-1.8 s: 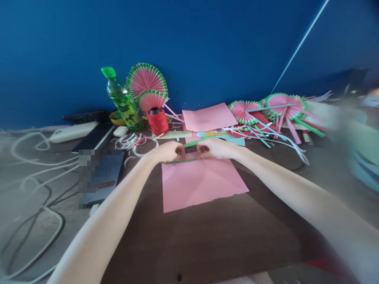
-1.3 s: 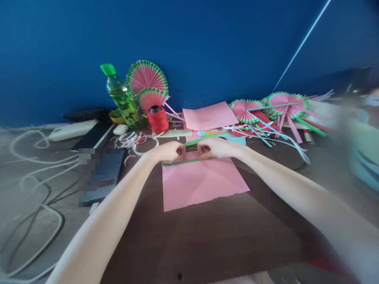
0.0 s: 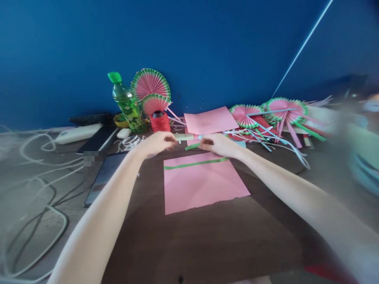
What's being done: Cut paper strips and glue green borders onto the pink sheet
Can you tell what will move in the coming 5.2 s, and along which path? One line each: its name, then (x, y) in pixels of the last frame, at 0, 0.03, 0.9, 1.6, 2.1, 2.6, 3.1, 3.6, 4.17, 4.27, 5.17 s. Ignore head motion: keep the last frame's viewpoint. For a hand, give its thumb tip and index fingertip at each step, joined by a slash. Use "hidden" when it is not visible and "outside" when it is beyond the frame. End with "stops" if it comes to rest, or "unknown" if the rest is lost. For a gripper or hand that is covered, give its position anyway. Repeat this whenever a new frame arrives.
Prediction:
white tape roll: (149, 153) (149, 153) (153, 140) (188, 144) (184, 146) (176, 149) (173, 151) (166, 149) (163, 149) (165, 145) (165, 145)
short piece of white tape: hidden hidden hidden hidden hidden hidden hidden hidden (177, 135) (173, 135) (185, 150)
left hand: (175, 146)/(176, 146) (172, 143)/(174, 143) (156, 139)/(155, 141) (178, 155)/(181, 154) (175, 158)/(178, 157) (171, 159)/(174, 158) (170, 162)/(171, 159) (167, 159)/(168, 154) (163, 141)/(165, 140) (158, 139)/(161, 138) (181, 157)/(179, 159)
right hand: (199, 146)/(204, 149) (199, 145)/(204, 148) (201, 137)/(204, 144) (197, 138)/(193, 139) (194, 139)/(191, 140) (176, 146)/(175, 142) (175, 144)/(173, 142) (176, 135)/(175, 137) (183, 135)/(183, 136) (185, 134)/(185, 135) (190, 149)/(190, 147)

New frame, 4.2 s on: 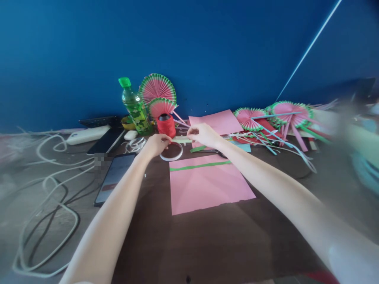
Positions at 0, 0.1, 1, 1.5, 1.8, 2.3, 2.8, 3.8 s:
short piece of white tape: (182, 137) (179, 137) (191, 152) (194, 159) (194, 159) (194, 164) (194, 166) (194, 168)
left hand: (169, 143)/(171, 142) (165, 140)/(167, 139) (187, 158)/(185, 161) (185, 163)/(186, 165) (185, 163)/(185, 166) (188, 165)/(186, 167) (186, 166)/(186, 170) (188, 168)/(186, 171)
right hand: (189, 137)/(188, 138) (191, 136)/(191, 137) (196, 151)/(196, 149) (200, 157)/(200, 157) (197, 157)/(200, 160) (198, 162)/(202, 164) (199, 165)/(201, 166) (200, 165)/(200, 166)

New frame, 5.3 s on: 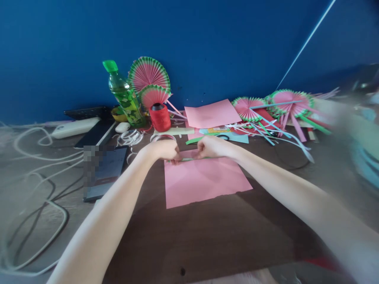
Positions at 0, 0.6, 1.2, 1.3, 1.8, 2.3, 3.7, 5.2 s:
white tape roll: (163, 139) (163, 139) (168, 142) (170, 139) (185, 129) (188, 130) (179, 129) (188, 136)
left hand: (180, 161)/(177, 165) (180, 155)/(176, 160) (170, 148)/(171, 147) (173, 141)/(174, 139) (191, 134)/(186, 128) (194, 133)/(187, 128) (180, 123)/(181, 125) (190, 136)/(196, 136)
right hand: (196, 159)/(201, 157) (199, 158)/(204, 156) (201, 152)/(203, 153) (199, 143)/(198, 145) (192, 131)/(186, 127) (192, 129)/(193, 128) (188, 138)/(191, 140) (196, 129)/(202, 119)

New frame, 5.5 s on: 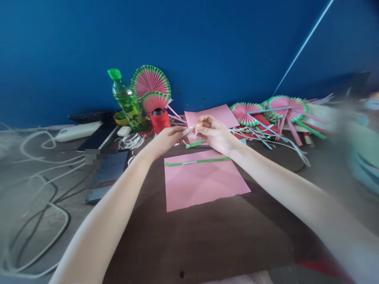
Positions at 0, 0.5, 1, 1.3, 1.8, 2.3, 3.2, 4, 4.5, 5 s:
long green paper strip: (197, 162) (197, 162) (198, 163) (205, 166) (212, 153) (212, 155) (201, 144) stops
white tape roll: (182, 134) (170, 147) (168, 150) stops
short piece of white tape: (189, 163) (189, 163) (191, 164) (197, 167) hidden hidden hidden hidden hidden hidden
short piece of white tape: (195, 132) (188, 144) (193, 149) (196, 148) (197, 150) (197, 155) (202, 144) (203, 145) (203, 145) (202, 142)
left hand: (184, 136)/(189, 139) (169, 158)/(171, 157) (169, 172)/(168, 171) (172, 170)/(175, 171) (195, 154)/(195, 150) (193, 163)/(195, 159) (200, 150)/(200, 148) stops
right hand: (198, 129)/(200, 123) (187, 143)/(195, 140) (194, 144)/(200, 142) (195, 142)/(202, 141) (198, 144)/(204, 144) (197, 151)/(202, 147) (202, 142)/(206, 137) (203, 144)/(204, 140) stops

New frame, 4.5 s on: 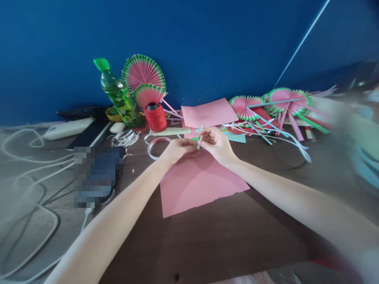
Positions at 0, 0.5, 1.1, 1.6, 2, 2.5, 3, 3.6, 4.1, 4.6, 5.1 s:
long green paper strip: (198, 140) (198, 138) (200, 134) (198, 134) (199, 136) (200, 135) (201, 135) (201, 137) (189, 147) (179, 158) (176, 161)
short piece of white tape: hidden hidden hidden hidden hidden hidden hidden hidden (175, 161) (168, 162) (166, 164)
left hand: (199, 148)/(199, 145) (198, 147)/(198, 146) (200, 147)/(195, 146) (199, 147)/(195, 145) (200, 148)/(197, 147) (199, 149)/(197, 147) (198, 150)/(199, 146) (200, 149)/(199, 149) (167, 166)/(167, 167) (156, 159)/(147, 158) (165, 156)/(169, 152)
right hand: (199, 142)/(201, 136) (199, 143)/(200, 136) (202, 140)/(201, 131) (202, 137)/(201, 137) (199, 139)/(201, 140) (199, 139)/(202, 141) (199, 140)/(203, 140) (199, 139)/(206, 132) (208, 131)/(203, 129) (198, 150)/(195, 150) (200, 143)/(195, 145)

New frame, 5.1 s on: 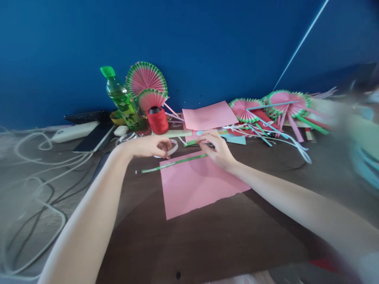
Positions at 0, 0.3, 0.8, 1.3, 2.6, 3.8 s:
white tape roll: (166, 148) (180, 140) (187, 144) (194, 137) (192, 138) (189, 135)
left hand: (167, 158)/(171, 154) (172, 150)/(176, 145) (187, 148)/(193, 141) (199, 145)/(197, 133) (197, 143)/(197, 136) (195, 144)/(196, 137)
right hand: (201, 145)/(196, 147) (207, 143)/(200, 136) (208, 142)/(195, 138) (201, 144)/(197, 139) (199, 144)/(200, 146) (197, 148)/(199, 151)

